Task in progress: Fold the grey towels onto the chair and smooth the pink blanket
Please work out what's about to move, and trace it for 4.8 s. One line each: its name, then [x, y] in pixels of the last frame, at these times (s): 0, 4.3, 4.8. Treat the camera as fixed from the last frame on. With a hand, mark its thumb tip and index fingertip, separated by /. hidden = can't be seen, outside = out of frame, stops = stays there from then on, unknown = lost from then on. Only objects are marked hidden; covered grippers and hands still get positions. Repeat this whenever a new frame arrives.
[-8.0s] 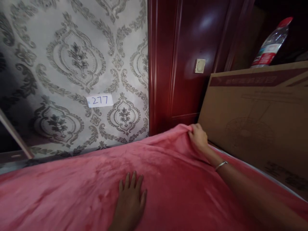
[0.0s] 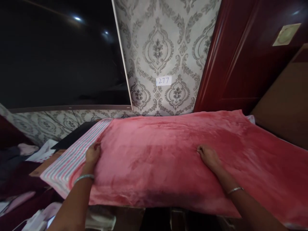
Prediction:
pink plush blanket: [180, 157] [186, 156] [186, 157]
left hand: [99, 146]/[100, 144] [89, 171]/[85, 165] [163, 163]/[161, 152]
right hand: [199, 150]/[198, 152] [191, 164]/[187, 154] [189, 162]/[186, 153]

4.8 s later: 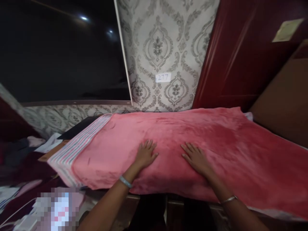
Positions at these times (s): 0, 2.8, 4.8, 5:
pink plush blanket: [180, 149] [193, 140] [196, 135] [196, 135]
right hand: [183, 154]/[181, 146] outside [242, 145]/[243, 139] [242, 144]/[244, 139]

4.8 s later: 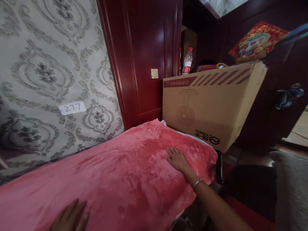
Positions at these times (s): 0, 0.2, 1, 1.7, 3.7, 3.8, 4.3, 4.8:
pink plush blanket: [125, 176] [125, 176] [136, 161] [136, 163] [125, 172] stops
left hand: [88, 209]/[92, 194] [123, 170]/[121, 161] [139, 165]/[137, 156] [138, 165]/[137, 156] [140, 168]/[139, 157] [141, 167]/[138, 157] [140, 166]/[137, 157] [81, 205]/[80, 193]
right hand: [166, 156]/[166, 150] [166, 156]/[166, 149] [178, 132]/[179, 134] [176, 131]/[175, 131] [173, 140]/[174, 138] [167, 144]/[166, 140] [157, 153]/[156, 146] [159, 154]/[156, 148]

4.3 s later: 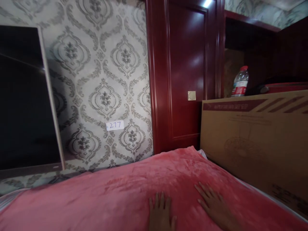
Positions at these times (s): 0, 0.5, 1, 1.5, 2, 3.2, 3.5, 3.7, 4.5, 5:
left hand: [175, 216]/[170, 197] outside/[104, 221] outside outside outside outside outside outside outside outside
right hand: [198, 200]/[195, 186] [200, 201]/[195, 189] [156, 222]/[153, 203] unknown

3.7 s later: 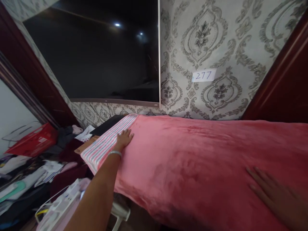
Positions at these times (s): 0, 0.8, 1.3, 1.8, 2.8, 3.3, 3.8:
left hand: [132, 134]/[131, 130] [133, 152]/[130, 145] [177, 177]/[171, 161] [164, 164]/[160, 153] stops

